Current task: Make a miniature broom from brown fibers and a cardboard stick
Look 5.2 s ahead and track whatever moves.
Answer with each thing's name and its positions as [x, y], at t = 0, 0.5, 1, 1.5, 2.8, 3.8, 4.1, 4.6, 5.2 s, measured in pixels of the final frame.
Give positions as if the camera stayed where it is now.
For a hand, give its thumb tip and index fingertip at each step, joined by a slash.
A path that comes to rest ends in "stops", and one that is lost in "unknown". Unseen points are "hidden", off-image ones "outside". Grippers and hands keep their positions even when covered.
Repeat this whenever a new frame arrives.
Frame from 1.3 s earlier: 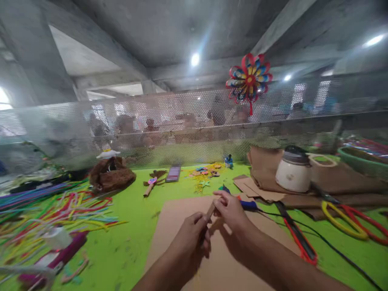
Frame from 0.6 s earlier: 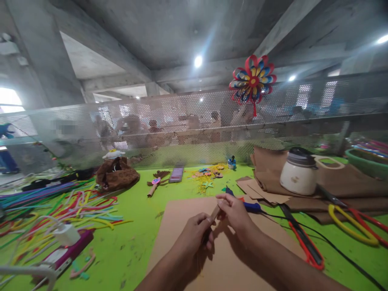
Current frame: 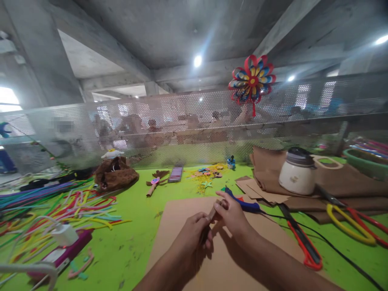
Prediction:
folded brown cardboard strip: [211, 216] [210, 222] [212, 223] [193, 207] [191, 205] [198, 205] [196, 212] stops
thin yellow string: hidden [207, 257] [215, 265] [205, 258] [194, 235] [207, 252] [210, 267] stops
left hand: [212, 216]/[215, 223] [214, 220]/[216, 223] [213, 218]/[221, 228] [192, 204]/[198, 207] [192, 204]/[196, 202] [197, 206]/[203, 207] [189, 201]/[198, 203] [173, 194]/[179, 200] [181, 198]/[180, 189]
right hand: [213, 204]/[214, 194] [215, 201]/[211, 195] [211, 197]/[206, 195] [202, 224]/[205, 232] [205, 268]/[208, 267] [200, 226]/[202, 233] [200, 233]/[204, 240] [202, 235]/[205, 244] [201, 236]/[206, 245]

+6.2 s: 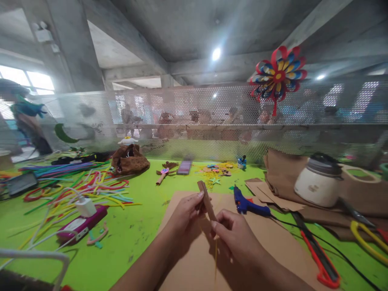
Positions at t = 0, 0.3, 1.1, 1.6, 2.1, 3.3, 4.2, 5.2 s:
folded brown cardboard strip: [207, 202] [207, 204] [208, 205] [207, 208] [205, 206] [209, 212] [211, 214] [211, 215]
thin yellow string: [216, 255] [214, 254] [214, 256] [206, 249] [204, 244] [204, 247] [204, 252] [204, 252]
blue hot glue gun: [247, 205] [247, 205] [247, 205] [247, 205] [242, 201] [240, 209] stops
left hand: [205, 194]/[209, 202] [207, 198]/[210, 203] [208, 198]/[213, 202] [208, 201]/[209, 202] [205, 200]/[208, 201] [211, 206]/[212, 210] [213, 211]/[214, 214] [214, 211]/[214, 215]
right hand: [208, 222]/[215, 231] [208, 223]/[213, 233] [209, 226]/[213, 233] [211, 217]/[214, 236] [250, 204]/[247, 202] [244, 215]/[248, 231] [243, 220]/[250, 235] [243, 214]/[253, 234]

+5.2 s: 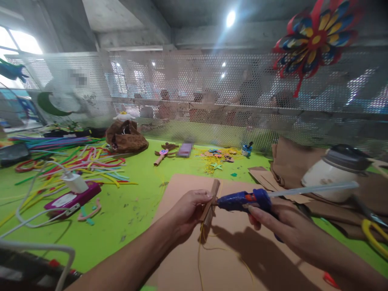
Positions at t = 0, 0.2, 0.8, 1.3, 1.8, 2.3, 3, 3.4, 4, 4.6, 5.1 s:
folded brown cardboard strip: [210, 203] [210, 202] [210, 202] [210, 202] [210, 202] [211, 201] [206, 191] [197, 183] [202, 188] [205, 187] [208, 186]
thin yellow string: [200, 241] [200, 241] [201, 241] [200, 242] [200, 243] [207, 241] [204, 231] [194, 217] [200, 231] [208, 240] [219, 234]
blue hot glue gun: [246, 202] [245, 203] [244, 208] [244, 208] [244, 208] [246, 211] [239, 228] [254, 216] [246, 186] [250, 190] [250, 190]
left hand: [214, 199]/[214, 202] [213, 199]/[214, 202] [214, 198]/[215, 202] [214, 198]/[216, 202] [214, 198]/[217, 202] [215, 198]/[215, 202] [207, 187]/[207, 189] [197, 180]/[199, 180] [205, 184]/[203, 188] [208, 183]/[208, 189] [210, 185]/[210, 187]
right hand: [250, 207]/[258, 228] [248, 211]/[259, 233] [248, 215]/[260, 238] [248, 212]/[260, 238] [249, 212]/[258, 236] [250, 216]/[262, 241] [246, 237]/[241, 232] [264, 221]/[265, 231] [253, 194]/[245, 183] [213, 211]/[222, 221] [220, 205]/[225, 213]

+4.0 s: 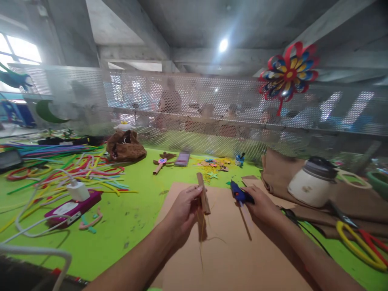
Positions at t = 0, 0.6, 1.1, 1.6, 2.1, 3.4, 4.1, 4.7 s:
folded brown cardboard strip: [203, 194] [206, 193] [209, 192] [209, 193] [209, 194] [209, 194] [210, 198] [206, 195]
thin yellow string: [202, 233] [210, 241] [219, 235] [221, 234] [221, 237] [221, 242] [221, 246] [215, 244]
left hand: [206, 190]/[203, 194] [208, 189]/[208, 194] [210, 190]/[210, 192] [210, 191]/[210, 194] [214, 195]/[212, 197] [207, 188]/[211, 188] [211, 192]/[210, 194] [205, 185]/[205, 187]
right hand: [247, 201]/[240, 191] [213, 215]/[221, 224] [219, 209]/[224, 216] [220, 211]/[219, 215] [217, 207]/[218, 217] [219, 211]/[219, 220] [216, 214]/[216, 222] [213, 216]/[213, 222]

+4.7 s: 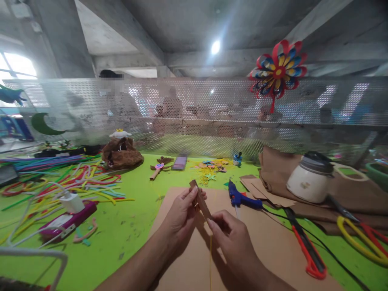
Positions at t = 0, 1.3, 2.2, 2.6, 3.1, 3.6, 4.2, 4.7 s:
folded brown cardboard strip: [201, 200] [209, 197] [215, 202] [220, 210] [206, 211] [203, 204] [205, 204] [205, 208]
thin yellow string: [211, 251] [216, 256] [209, 245] [217, 252] [211, 245] [211, 240] [213, 236] [212, 232]
left hand: [198, 189]/[199, 191] [211, 201]/[217, 203] [214, 211]/[226, 214] [221, 224]/[230, 238] [212, 209]/[218, 224] [210, 201]/[215, 213] [210, 205]/[214, 219] [214, 213]/[217, 224]

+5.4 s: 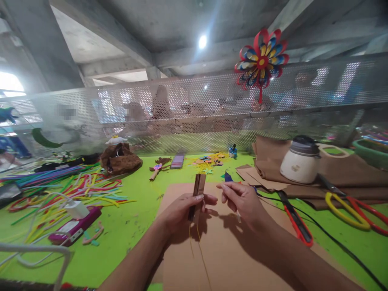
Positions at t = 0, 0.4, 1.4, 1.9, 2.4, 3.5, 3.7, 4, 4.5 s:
folded brown cardboard strip: [196, 198] [198, 196] [207, 201] [214, 205] [215, 207] [199, 198] [193, 203] [185, 191] [177, 189]
thin yellow string: [199, 218] [216, 184] [240, 167] [237, 186] [238, 184] [189, 233] [196, 228] [193, 224] [189, 217]
left hand: [203, 198]/[212, 204] [206, 202]/[204, 205] [212, 211]/[213, 216] [219, 214]/[216, 223] [223, 217]/[223, 226] [206, 202]/[209, 210] [198, 189]/[205, 196] [188, 182]/[195, 189] [180, 181]/[184, 186]
right hand: [222, 186]/[218, 192] [236, 175]/[233, 178] [255, 156]/[256, 164] [244, 149]/[253, 159] [255, 144]/[266, 151] [261, 150]/[265, 151] [253, 153]/[256, 154] [192, 211]/[195, 216] [190, 226]/[192, 241]

